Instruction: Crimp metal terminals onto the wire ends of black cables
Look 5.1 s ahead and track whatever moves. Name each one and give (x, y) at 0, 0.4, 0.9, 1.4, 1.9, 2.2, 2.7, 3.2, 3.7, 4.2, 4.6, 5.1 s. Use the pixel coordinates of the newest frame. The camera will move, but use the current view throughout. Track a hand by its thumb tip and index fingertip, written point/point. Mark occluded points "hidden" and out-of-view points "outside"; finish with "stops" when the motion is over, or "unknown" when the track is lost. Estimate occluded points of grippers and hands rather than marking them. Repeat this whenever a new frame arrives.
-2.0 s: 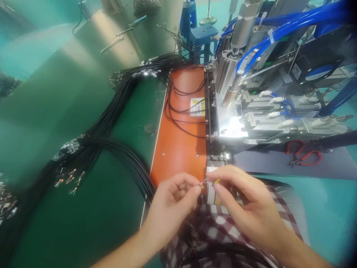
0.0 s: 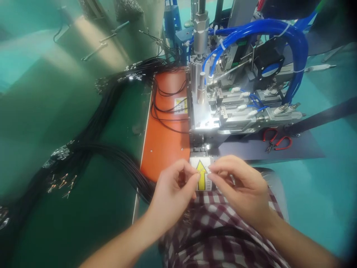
black cable with stripped wire ends: (201, 173) (200, 174) (198, 173) (194, 169) (177, 169) (187, 177) (192, 176) (196, 173) (195, 175) (195, 155) (196, 156) (197, 158)
left hand: (201, 175)/(196, 182) (200, 177)/(196, 183) (199, 172)/(193, 179) (194, 170)/(189, 176) (183, 178)/(175, 182) (189, 180)/(183, 185) (192, 176)/(188, 181) (198, 182)/(197, 173) (195, 174)/(191, 176) (195, 151)/(192, 158) (196, 155)/(196, 158) (199, 162)/(197, 165)
right hand: (212, 175)/(211, 174) (206, 175)/(207, 178) (201, 169)/(204, 177) (197, 166)/(199, 171) (180, 164)/(180, 168) (190, 173)/(194, 177) (194, 174)/(201, 181) (198, 178)/(203, 185) (197, 174)/(203, 183) (198, 156)/(203, 165) (200, 158)/(202, 167) (202, 157)/(200, 159)

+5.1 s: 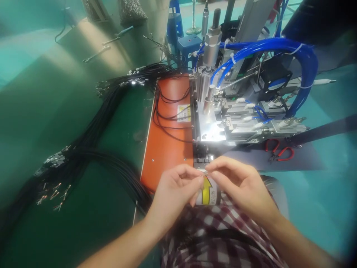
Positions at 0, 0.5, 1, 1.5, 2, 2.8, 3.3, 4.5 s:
black cable with stripped wire ends: (204, 173) (207, 178) (211, 186) (207, 177) (207, 175) (205, 175) (208, 173) (214, 163)
left hand: (206, 178)/(204, 180) (210, 184)/(207, 186) (214, 190)/(210, 195) (206, 178)/(202, 185) (207, 178)/(202, 186) (204, 177)/(201, 185) (213, 177)/(207, 184) (214, 162)/(209, 170)
right hand: (210, 173)/(207, 174) (210, 176)/(211, 182) (214, 179)/(217, 189) (214, 171)/(213, 179) (212, 176)/(211, 182) (209, 174)/(212, 185) (210, 172)/(212, 179) (218, 158)/(219, 167)

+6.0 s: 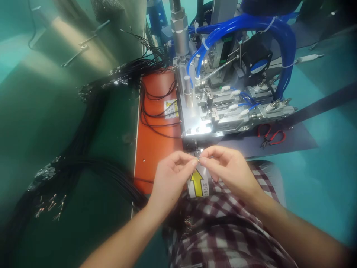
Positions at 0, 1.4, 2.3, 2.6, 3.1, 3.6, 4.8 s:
black cable with stripped wire ends: (198, 159) (200, 162) (201, 164) (201, 164) (202, 163) (201, 165) (202, 166)
left hand: (198, 160)/(195, 167) (200, 162)/(197, 169) (202, 166)/(199, 170) (202, 165)/(199, 171) (202, 167)/(198, 172) (201, 166)/(201, 168) (203, 169)/(202, 173)
right hand: (198, 160)/(201, 163) (201, 160)/(205, 167) (211, 166)/(207, 167) (213, 168)/(207, 169) (211, 164)/(210, 165) (203, 168)/(205, 173) (202, 167)/(206, 172)

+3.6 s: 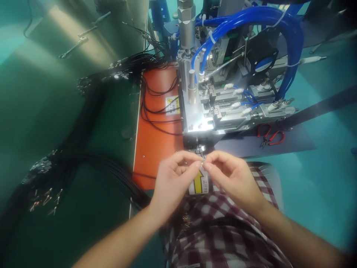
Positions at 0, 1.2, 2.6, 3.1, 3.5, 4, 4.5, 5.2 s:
left hand: (202, 163)/(203, 164) (204, 165)/(203, 169) (203, 165)/(197, 170) (199, 161)/(196, 168) stops
right hand: (204, 164)/(206, 169) (204, 164)/(207, 169) (207, 155)/(205, 162) (202, 157)/(206, 168) (202, 159)/(206, 166) (204, 160)/(207, 168) (206, 158)/(206, 167) (202, 162)/(202, 163)

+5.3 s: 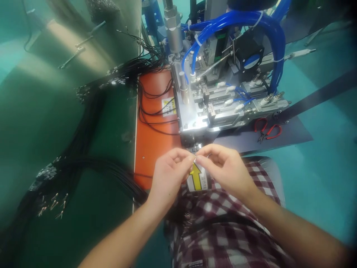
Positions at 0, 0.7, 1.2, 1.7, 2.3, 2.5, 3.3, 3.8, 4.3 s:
black cable with stripped wire ends: (195, 158) (195, 155) (195, 155) (195, 147) (198, 146) stops
left hand: (195, 156)/(193, 164) (196, 156)/(194, 163) (197, 156)/(195, 162) (188, 149)/(194, 149) (189, 149)/(196, 147) (189, 149)/(196, 147) (188, 150)/(197, 145) (188, 151)/(197, 145) (185, 152)/(197, 146)
right hand: (198, 157)/(198, 160) (197, 154)/(199, 160) (197, 155)/(199, 161) (201, 141)/(206, 150) (201, 142)/(206, 150) (201, 142)/(206, 149) (202, 141)/(206, 148) (203, 140)/(206, 150) (202, 143)/(205, 148)

